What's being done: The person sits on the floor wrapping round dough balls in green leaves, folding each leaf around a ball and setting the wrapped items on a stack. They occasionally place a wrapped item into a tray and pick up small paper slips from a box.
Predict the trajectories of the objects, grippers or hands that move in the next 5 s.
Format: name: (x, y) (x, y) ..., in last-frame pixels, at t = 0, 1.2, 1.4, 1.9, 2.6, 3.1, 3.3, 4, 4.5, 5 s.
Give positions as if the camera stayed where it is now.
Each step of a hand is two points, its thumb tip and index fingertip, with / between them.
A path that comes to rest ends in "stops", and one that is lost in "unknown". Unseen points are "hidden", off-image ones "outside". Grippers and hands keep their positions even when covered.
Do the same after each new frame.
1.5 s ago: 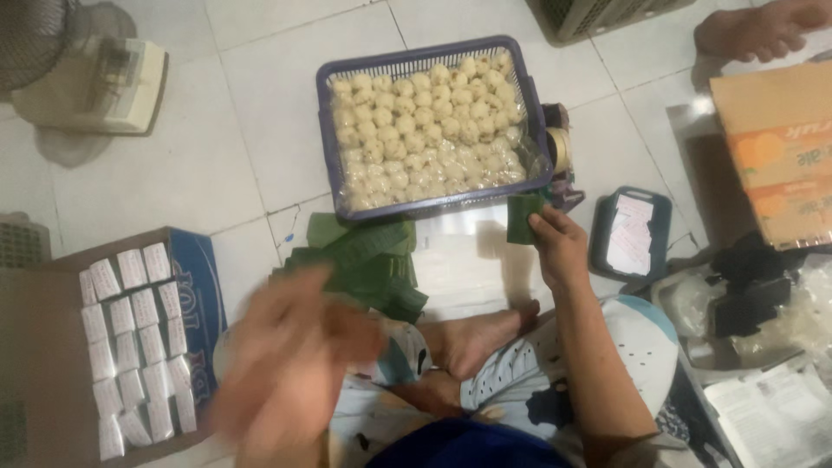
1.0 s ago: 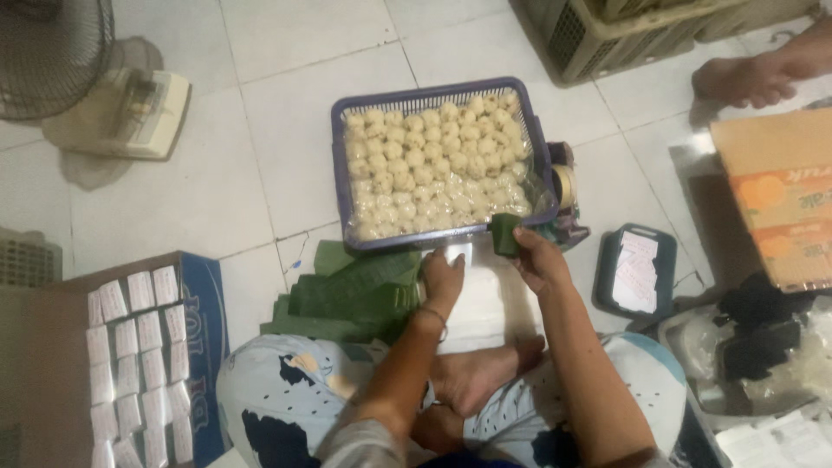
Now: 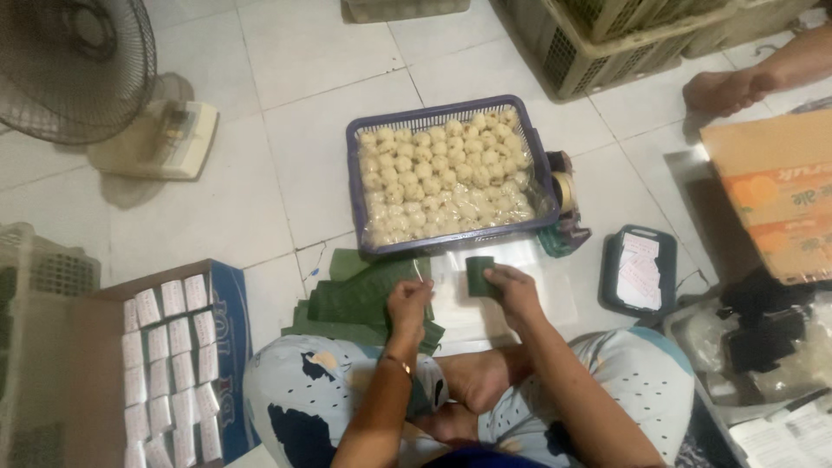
folded green leaf packet: (481, 276) (432, 307) (417, 318) (437, 316) (433, 316) (440, 315) (442, 312) (434, 309) (457, 313) (447, 311)
clear plastic wrapper: (419, 272) (431, 299) (416, 311) (436, 311) (431, 311) hidden hidden hidden hidden hidden
printed paper slip: hidden hidden hidden (636, 257) (520, 309) (466, 306) (458, 311) (441, 306) (446, 306) (451, 307)
left hand: (431, 278)/(424, 280) (442, 305)/(430, 285) (425, 312)/(416, 295) (447, 309)/(436, 289) (448, 315)/(429, 285) (458, 315)/(435, 277) (463, 312)/(438, 275) (439, 301)/(425, 279) (448, 299)/(448, 289) (446, 314)/(437, 273)
right hand: (486, 269)/(484, 264) (450, 307)/(447, 299) (519, 276)/(515, 263) (623, 265)/(627, 267) (520, 307)/(518, 294) (474, 305)/(471, 290) (469, 307)/(469, 295) (448, 341)/(456, 288) (495, 298)/(486, 274) (460, 346)/(465, 312)

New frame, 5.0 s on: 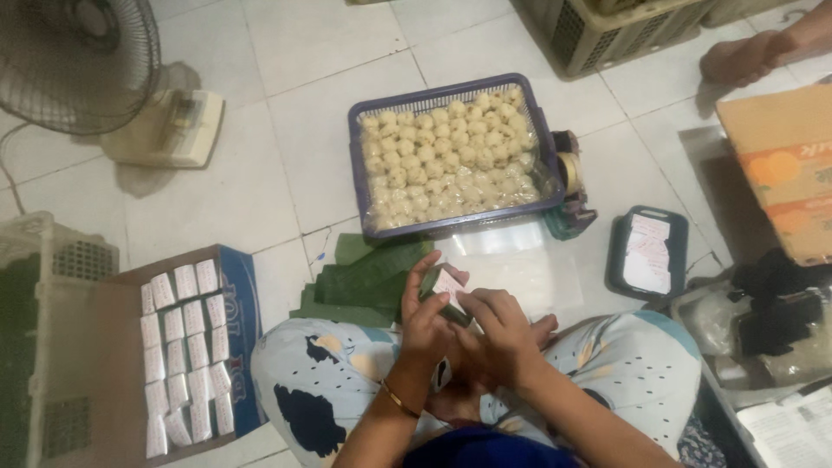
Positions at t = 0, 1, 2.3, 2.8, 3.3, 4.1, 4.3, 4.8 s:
folded green leaf packet: (446, 292) (465, 301) (467, 282) (472, 280) (468, 284) (140, 305) stops
printed paper slip: (450, 289) hidden hidden hidden (475, 273) hidden hidden hidden
left hand: (445, 296)/(437, 256) (452, 295)/(453, 288) (462, 293)/(461, 285) (470, 300)/(471, 290) (467, 308)/(454, 271) (160, 304)/(127, 300) (168, 279)/(126, 301) (355, 250)/(337, 238)
right hand: (459, 327)/(463, 294) (490, 289)/(498, 262) (577, 227)/(576, 225) (480, 285)/(497, 262) (488, 288)/(477, 253) (472, 305)/(475, 279) (475, 301)/(478, 283) (522, 264)/(524, 258)

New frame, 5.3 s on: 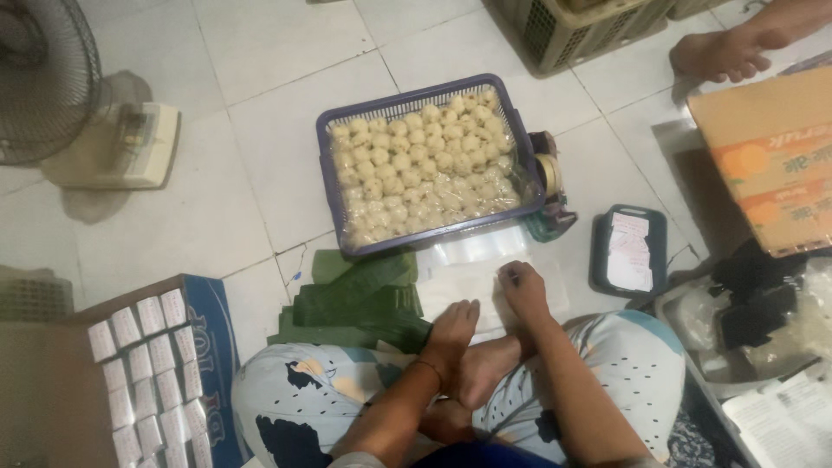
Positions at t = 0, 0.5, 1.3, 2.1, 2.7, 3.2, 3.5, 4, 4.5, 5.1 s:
translucent wrapping sheet: (465, 292) (456, 292) (307, 201) (365, 186) (366, 185) (381, 250) (405, 264) (433, 285) (417, 316) (428, 274)
dough ball: hidden hidden hidden hidden (377, 203) (405, 252) (440, 258) (420, 297) (419, 319) (416, 297)
left hand: (472, 318)/(476, 305) (461, 313)/(463, 312) (242, 201)/(242, 199) (382, 188)/(385, 177) (382, 210)/(379, 199) (404, 251)/(393, 242) (412, 272)/(418, 253) (380, 301)/(400, 241) (351, 294)/(400, 258) (423, 292)/(391, 253)
right hand: (499, 269)/(500, 265) (496, 271)/(497, 263) (464, 302)/(465, 303) (464, 306)/(465, 302) (444, 254)/(445, 228) (434, 260)/(433, 231) (438, 275)/(441, 242) (435, 317)/(436, 288) (438, 328)/(439, 303) (444, 306)/(430, 288)

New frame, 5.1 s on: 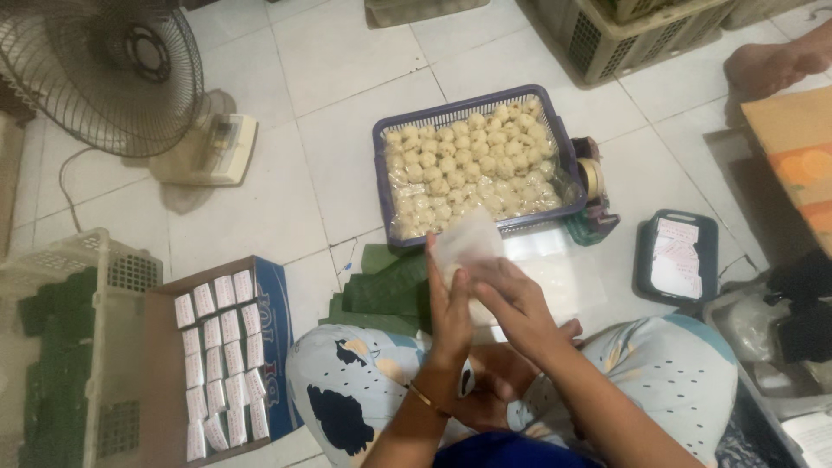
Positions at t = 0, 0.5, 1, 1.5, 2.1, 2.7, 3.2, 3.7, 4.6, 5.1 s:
translucent wrapping sheet: (468, 257) (478, 252) (472, 276) (496, 263) (470, 288) hidden hidden hidden hidden hidden
dough ball: (456, 278) (473, 270) (490, 269) (503, 269) (480, 286) hidden hidden hidden hidden hidden
green leaf wrapper: hidden hidden (384, 293) (393, 295) (440, 297) (475, 287) (470, 268) (470, 266) (515, 249) (512, 248)
left hand: (463, 273)/(435, 239) (481, 280)/(484, 251) (469, 272)/(482, 267) (391, 296)/(387, 286) (412, 270)/(424, 278) (461, 272)/(463, 254) (474, 281)/(452, 250) (465, 281)/(444, 253) (487, 251)/(481, 254) (468, 252)/(466, 251)
right hand: (482, 288)/(470, 271) (476, 290)/(489, 252) (485, 293)/(489, 260) (516, 277)/(509, 265) (496, 288)/(489, 268) (487, 287)/(481, 288) (479, 281)/(488, 251) (476, 286)/(480, 262) (515, 253)/(523, 237) (509, 249)/(516, 232)

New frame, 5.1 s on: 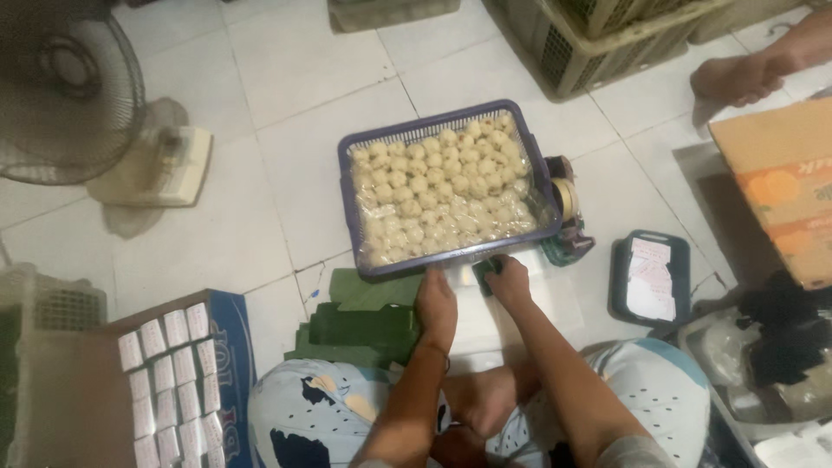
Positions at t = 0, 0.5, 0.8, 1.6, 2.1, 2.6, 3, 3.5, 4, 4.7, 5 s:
green leaf wrapper: (487, 274) (489, 273) (470, 286) (448, 311) (422, 340) (434, 334) (440, 335) (436, 337) (432, 339) (421, 330) (433, 312)
clear plastic wrapper: (454, 277) (405, 292) (404, 296) (446, 306) (419, 330) (435, 328) (439, 330) (436, 331) hidden hidden hidden
printed paper slip: hidden hidden hidden hidden hidden (642, 270) (635, 269) (652, 279) (459, 327) (427, 326) (439, 302)
left hand: (442, 275)/(440, 274) (387, 289)/(380, 286) (379, 316)/(374, 316) (454, 313)/(442, 296) (422, 322)/(418, 308) (439, 322)/(434, 303) (443, 325)/(438, 307) (441, 326)/(433, 306) (438, 330)/(430, 303) (427, 312)/(410, 294) (437, 323)/(426, 286)
right hand: (484, 270)/(491, 252) (485, 267)/(494, 249) (479, 285)/(481, 269) (467, 313)/(464, 302) (638, 283)/(645, 279) (627, 259)/(629, 263) (631, 263)/(642, 253) (659, 256)/(662, 249) (465, 312)/(469, 298) (445, 341)/(442, 298) (452, 344)/(444, 295)

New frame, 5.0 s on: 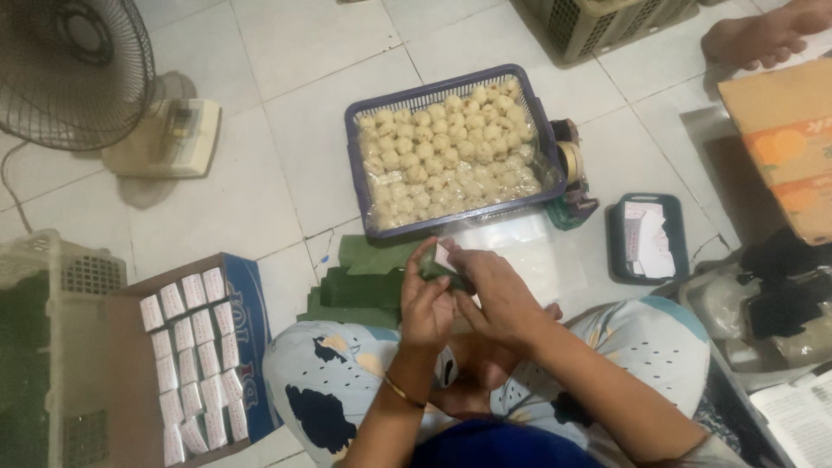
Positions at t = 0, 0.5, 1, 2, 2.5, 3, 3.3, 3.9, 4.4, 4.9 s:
green leaf wrapper: (439, 265) (469, 283) (477, 274) (484, 268) (462, 288) (429, 282) (448, 285) (477, 276) (481, 277) (448, 281)
left hand: (444, 277)/(433, 244) (450, 273)/(456, 270) (455, 266)/(453, 262) (478, 289)/(478, 282) (456, 299)/(452, 290) (416, 294)/(411, 286) (435, 292)/(427, 282) (472, 302)/(466, 290) (477, 301)/(470, 293) (427, 284)/(424, 276)
right hand: (458, 294)/(450, 247) (593, 192)/(598, 186) (591, 207)/(585, 207) (492, 275)/(502, 252) (474, 282)/(461, 263) (442, 294)/(435, 247) (467, 290)/(476, 259) (486, 295)/(495, 276) (494, 298)/(501, 290) (580, 276)/(579, 273)

